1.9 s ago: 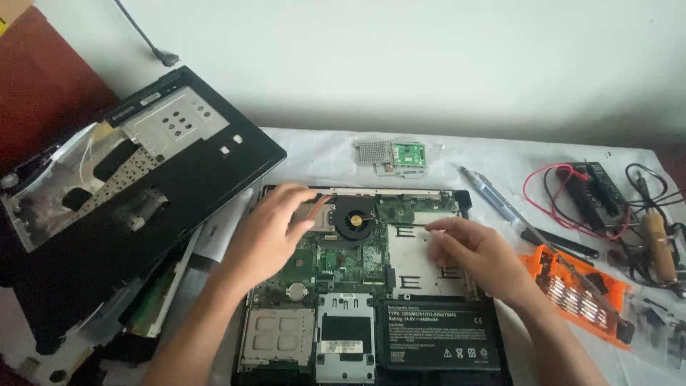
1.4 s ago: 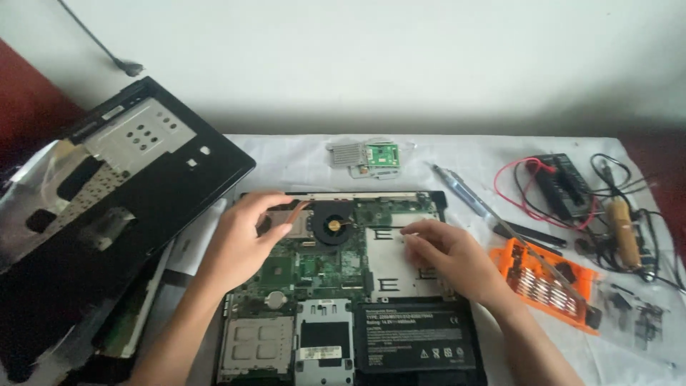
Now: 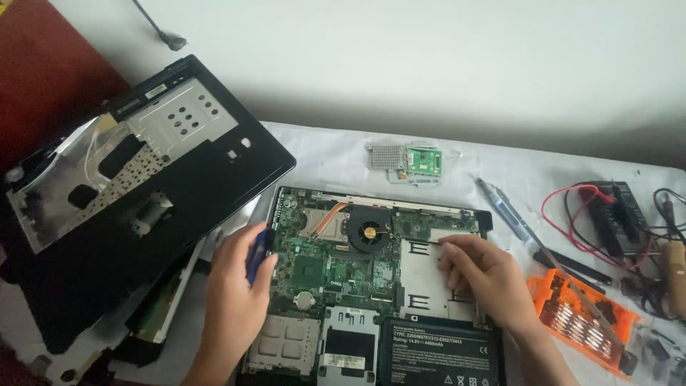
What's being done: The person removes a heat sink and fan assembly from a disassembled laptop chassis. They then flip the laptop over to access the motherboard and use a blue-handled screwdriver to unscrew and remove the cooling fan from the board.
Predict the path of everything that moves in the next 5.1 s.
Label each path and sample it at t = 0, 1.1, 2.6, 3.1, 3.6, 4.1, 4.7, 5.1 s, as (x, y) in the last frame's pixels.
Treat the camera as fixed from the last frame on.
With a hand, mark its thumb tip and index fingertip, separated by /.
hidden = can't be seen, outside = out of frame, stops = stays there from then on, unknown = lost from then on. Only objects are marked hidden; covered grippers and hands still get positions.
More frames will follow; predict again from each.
blue-handled screwdriver with grey cap: (257, 255) (256, 261) (315, 155) (345, 160) (348, 169) (343, 164) (349, 170) (358, 174)
left hand: (272, 254)/(263, 226) (236, 182)/(215, 153) (316, 143)/(298, 106) (346, 174)/(345, 141) (350, 183)/(349, 150) (344, 179)/(344, 142) (357, 185)/(352, 150) (357, 191)/(356, 175)
right hand: (451, 247)/(438, 248) (477, 259)/(468, 254) (378, 213)/(371, 185) (348, 204)/(336, 202) (348, 202)/(338, 199) (348, 203)/(339, 199) (347, 201)/(341, 197) (351, 202)/(344, 205)

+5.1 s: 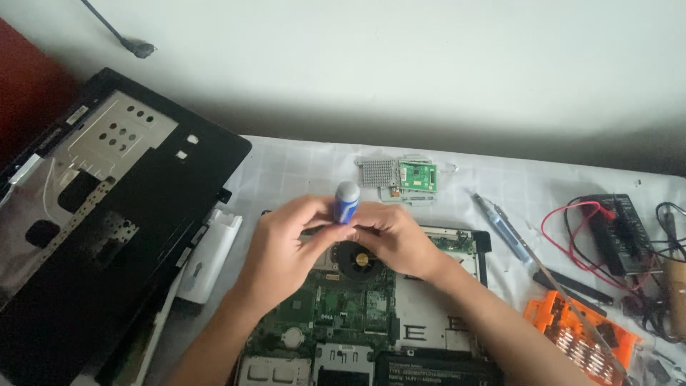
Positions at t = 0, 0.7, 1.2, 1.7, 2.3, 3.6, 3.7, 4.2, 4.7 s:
left hand: (344, 228)/(342, 210) (346, 233)/(351, 209) (345, 237)/(340, 231) (343, 232)/(335, 232) (344, 235)/(342, 233) (348, 237)/(344, 236) (348, 235)/(339, 234) stops

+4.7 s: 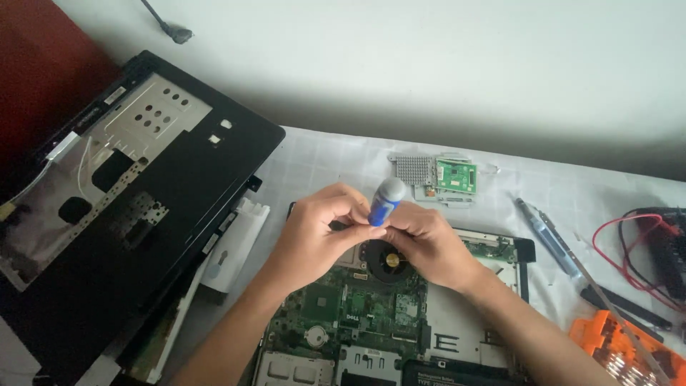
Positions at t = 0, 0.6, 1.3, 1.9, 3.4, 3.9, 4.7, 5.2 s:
blue-handled screwdriver with grey cap: (382, 209) (387, 211) (374, 196) (381, 210) (363, 204) (366, 217) (381, 253) (393, 248)
left hand: (384, 229)/(377, 224) (392, 233)/(406, 212) (383, 221)/(383, 212) (393, 229)/(384, 205) (384, 226)/(384, 199) (381, 241)/(382, 222) (395, 279)/(375, 255) (379, 262)/(391, 233)
right hand: (375, 229)/(363, 235) (366, 229)/(360, 225) (369, 231)/(364, 227) (374, 230)/(365, 234) (373, 234)/(361, 237) (369, 249)/(356, 251) (372, 259)/(365, 264) (374, 260)/(367, 261)

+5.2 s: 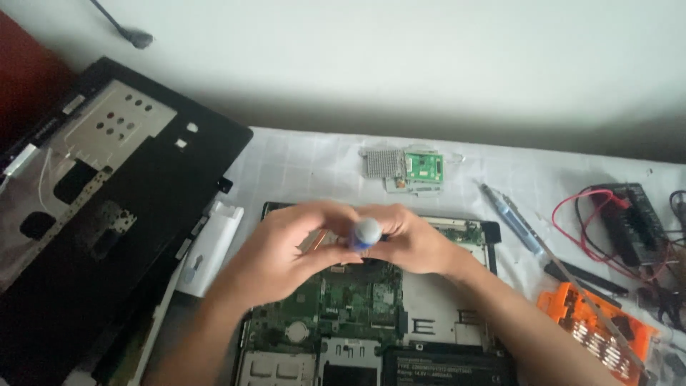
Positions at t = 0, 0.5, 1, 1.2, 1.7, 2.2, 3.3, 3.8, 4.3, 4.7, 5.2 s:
blue-handled screwdriver with grey cap: (363, 238) (348, 226) (353, 226) (344, 219) (365, 229) (351, 233) (347, 234) (343, 229) (338, 219) (338, 229) (347, 233)
left hand: (350, 252)/(359, 223) (368, 251)/(347, 224) (360, 254)/(366, 223) (358, 250)/(347, 235) (360, 256)/(364, 222) (353, 254)/(339, 259) (357, 255)/(344, 247) (351, 252)/(337, 260) (353, 256)/(341, 250) (352, 263)/(324, 255) (353, 255)/(342, 257)
right hand: (347, 251)/(339, 252) (379, 210)/(349, 195) (352, 247)/(340, 214) (351, 257)/(341, 214) (347, 262)/(339, 216) (350, 260)/(347, 205) (342, 261)/(338, 225) (338, 262)/(333, 226) (343, 243)/(330, 224) (347, 250)/(325, 238) (344, 260)/(333, 240)

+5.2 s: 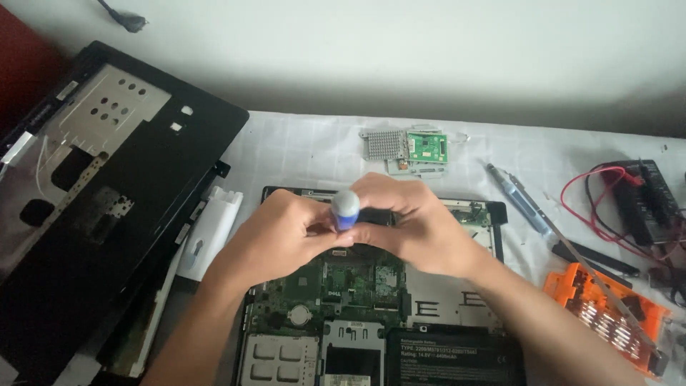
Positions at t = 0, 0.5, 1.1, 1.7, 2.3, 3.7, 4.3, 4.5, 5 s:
blue-handled screwdriver with grey cap: (345, 216) (351, 197) (342, 205) (274, 174) (244, 162) (272, 181) (283, 170) (274, 169) (281, 166)
left hand: (353, 238)/(341, 241) (354, 239)/(350, 231) (352, 238)/(359, 227) (303, 200)/(304, 192) (272, 187)/(267, 183) (290, 200)/(283, 192) (296, 196)/(287, 185) (293, 197)/(299, 186) (294, 196)/(293, 185)
right hand: (341, 242)/(330, 222) (348, 230)/(336, 191) (353, 224)/(339, 198) (347, 208)/(329, 167) (349, 202)/(334, 199) (260, 206)/(247, 170) (272, 194)/(258, 164) (275, 190)/(261, 149) (276, 189)/(262, 156)

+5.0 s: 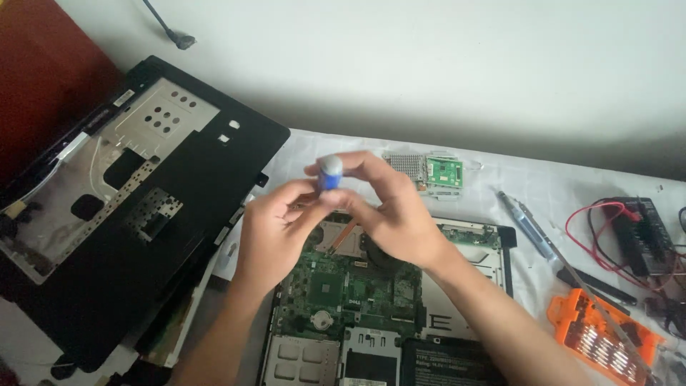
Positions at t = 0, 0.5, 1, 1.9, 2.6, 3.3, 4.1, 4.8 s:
blue-handled screwdriver with grey cap: (329, 179) (318, 186) (335, 188) (321, 194) (314, 202) (314, 212) (322, 205) (312, 217)
left hand: (335, 206)/(334, 196) (335, 204)/(321, 199) (339, 206)/(326, 198) (335, 211)/(333, 204) (324, 226)/(316, 234) (329, 234)/(316, 231) (324, 239)/(328, 221) (330, 243)/(317, 227)
right hand: (326, 198)/(319, 169) (325, 203)/(312, 174) (319, 208)/(314, 178) (316, 213)/(301, 194) (308, 224)/(296, 194) (309, 235)/(305, 201) (322, 221)/(316, 185) (313, 252)/(305, 205)

